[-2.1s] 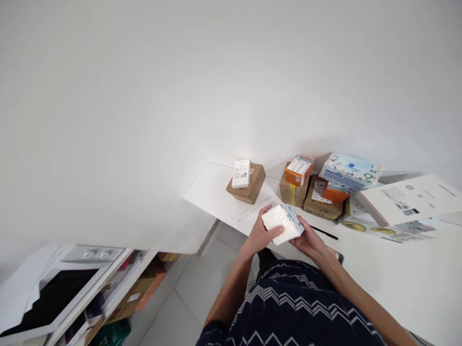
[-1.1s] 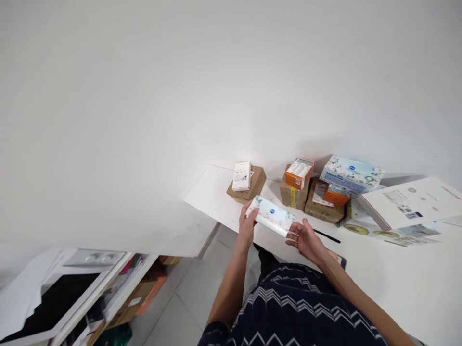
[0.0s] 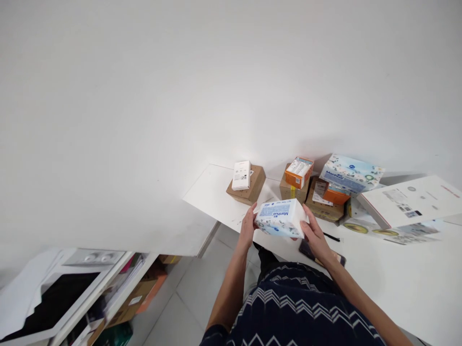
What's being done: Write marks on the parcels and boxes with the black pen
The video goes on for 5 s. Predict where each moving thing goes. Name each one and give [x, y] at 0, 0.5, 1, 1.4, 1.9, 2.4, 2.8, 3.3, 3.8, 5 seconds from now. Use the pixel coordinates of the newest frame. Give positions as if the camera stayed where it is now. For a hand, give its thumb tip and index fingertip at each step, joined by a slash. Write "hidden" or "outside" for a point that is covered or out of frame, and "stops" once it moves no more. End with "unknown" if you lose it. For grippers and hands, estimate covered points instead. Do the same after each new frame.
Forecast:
small white and blue patterned box: [281, 218] [283, 216] [282, 212] [275, 210] [277, 211] [279, 214] [277, 217] [272, 216] [268, 212] [283, 219]
black pen: [331, 236] [331, 236] [331, 236] [331, 236] [331, 236] [331, 236] [331, 236] [317, 232] [315, 232] [305, 228]
left hand: [250, 208]/[256, 203] [250, 208]/[261, 212] [257, 212]/[260, 205] [258, 211]/[256, 203] [250, 210]/[258, 205] [261, 217]/[264, 208] [276, 227]/[268, 208] [272, 227]/[260, 209] [269, 224]/[259, 207] [283, 234]/[270, 209]
right hand: [300, 221]/[302, 206] [306, 215]/[304, 209] [302, 216]/[295, 219] [297, 221]/[291, 221] [303, 217]/[297, 218] [305, 216]/[296, 216] [302, 217]/[288, 223] [320, 241]/[319, 236] [313, 222]/[308, 217] [284, 225]/[281, 225]

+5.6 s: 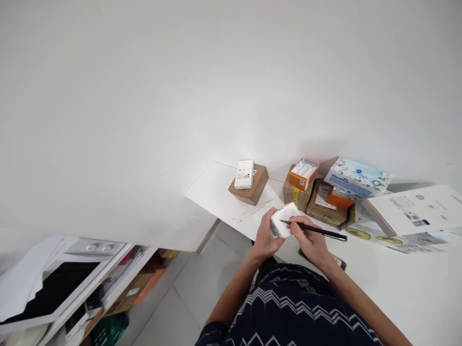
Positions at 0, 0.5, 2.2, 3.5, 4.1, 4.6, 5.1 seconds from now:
small white and blue patterned box: [285, 220] [276, 216] [283, 211] [274, 213] [259, 213] [267, 197] [276, 180]
black pen: [315, 230] [332, 238] [336, 230] stops
smartphone in a picture case: [335, 262] [335, 262] hidden [294, 246] [317, 248] [319, 254] [319, 254]
left hand: [284, 235]/[274, 209] [274, 230]/[264, 206] [284, 232]/[268, 207] [280, 231]/[266, 208] [263, 219]/[247, 206] [270, 202]/[258, 194] [279, 192]/[271, 181]
right hand: [293, 223]/[290, 224] [318, 230]/[322, 233] unknown

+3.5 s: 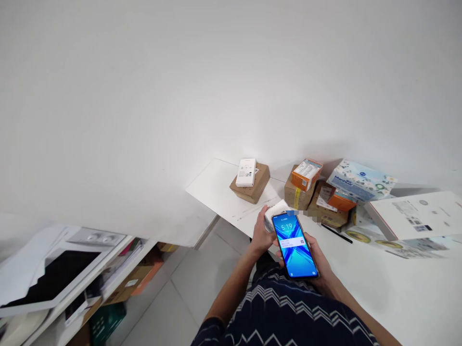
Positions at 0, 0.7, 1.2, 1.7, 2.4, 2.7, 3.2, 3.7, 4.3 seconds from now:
small white and blue patterned box: [276, 211] [260, 211] [268, 196] [278, 180] [279, 185] stops
white power bank box: [246, 172] [246, 172] [246, 172] [246, 172] [246, 174] [254, 190] [260, 202] [272, 209] [278, 231]
smartphone in a picture case: [295, 245] [316, 248] [321, 256] stops
left hand: [280, 230]/[266, 207] [264, 218]/[248, 204] [271, 202]/[259, 193] [280, 192]/[273, 180] [246, 181]/[244, 180] [238, 199]/[254, 197] [241, 214]/[262, 211] [248, 223]/[259, 217] [244, 210]/[255, 207]
right hand: [300, 232]/[280, 234] [312, 253]/[312, 239] [318, 260]/[314, 246] [318, 261]/[314, 246] [318, 261]/[314, 246] [317, 261]/[315, 246] [311, 249]/[312, 238] [303, 219]/[294, 215] [309, 224]/[296, 220]

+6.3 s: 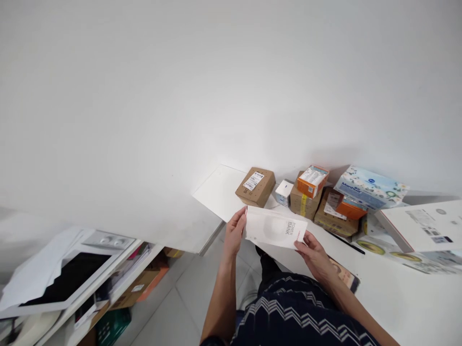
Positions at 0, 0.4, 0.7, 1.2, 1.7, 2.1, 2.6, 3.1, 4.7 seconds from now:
white power bank box: [276, 229] [276, 225] [269, 226] [276, 238] [282, 246] [286, 249] [293, 254] [295, 255] [291, 252]
black pen: [347, 242] [347, 242] [347, 242] [347, 243] [340, 245] [330, 242] [327, 246] [323, 251] [350, 256]
left hand: [245, 214]/[247, 207] [244, 212]/[248, 205] [256, 217]/[247, 207] [266, 224]/[262, 212] [272, 230]/[265, 212] [277, 232]/[269, 213] [285, 238]/[272, 213] [289, 239]/[274, 211] [283, 236]/[270, 212]
right hand: [296, 241]/[296, 228] [295, 242]/[299, 231] [288, 251]/[291, 239] [331, 240]/[330, 239] [342, 249]/[339, 242] [330, 237]/[326, 230] unknown

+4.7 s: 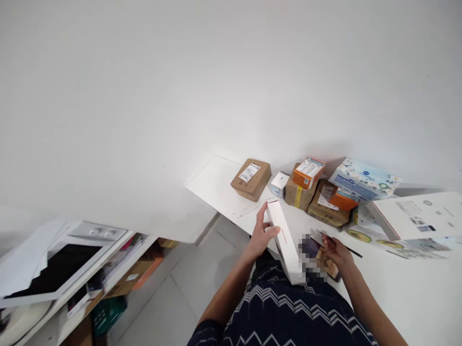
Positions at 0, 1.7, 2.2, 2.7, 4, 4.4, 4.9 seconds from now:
white power bank box: [285, 241] hidden [280, 205] hidden [273, 228] [271, 215] [276, 182]
smartphone in a picture case: [321, 259] [307, 250] [305, 251] [299, 251] [316, 248] [316, 243] [316, 243]
right hand: [328, 232]/[331, 235] [310, 226]/[279, 237] [302, 228]/[277, 235] [301, 229]/[277, 236] [306, 249]/[304, 240] [278, 228]/[277, 224] [278, 193]/[277, 192]

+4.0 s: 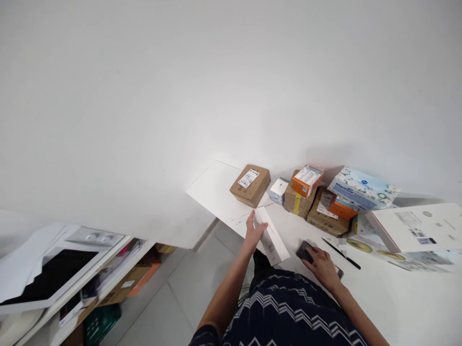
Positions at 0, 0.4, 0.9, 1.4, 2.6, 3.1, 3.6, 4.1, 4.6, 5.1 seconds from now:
white power bank box: [272, 236] [270, 222] [275, 189] [277, 186] stops
brown cardboard parcel printed BOPP: [250, 185] [250, 185] [250, 185] [249, 184] [243, 207] [254, 233] [263, 233] [256, 234] [257, 234] [261, 229]
left hand: [265, 223]/[253, 211] [267, 217]/[252, 208] [250, 210]/[246, 205] [247, 191]/[234, 183] [231, 210]/[222, 207] [226, 225]/[233, 230] [234, 239]/[240, 239] [226, 235]/[235, 236] [224, 232]/[233, 231] [247, 235]/[242, 225]
right hand: [306, 258]/[304, 249] [276, 237]/[276, 232] [277, 200]/[276, 199] [275, 218]/[275, 219] [259, 223]/[261, 216] [283, 237]/[281, 228] [288, 252]/[290, 234] [284, 249]/[283, 233] [283, 248]/[282, 231] [283, 247]/[282, 238]

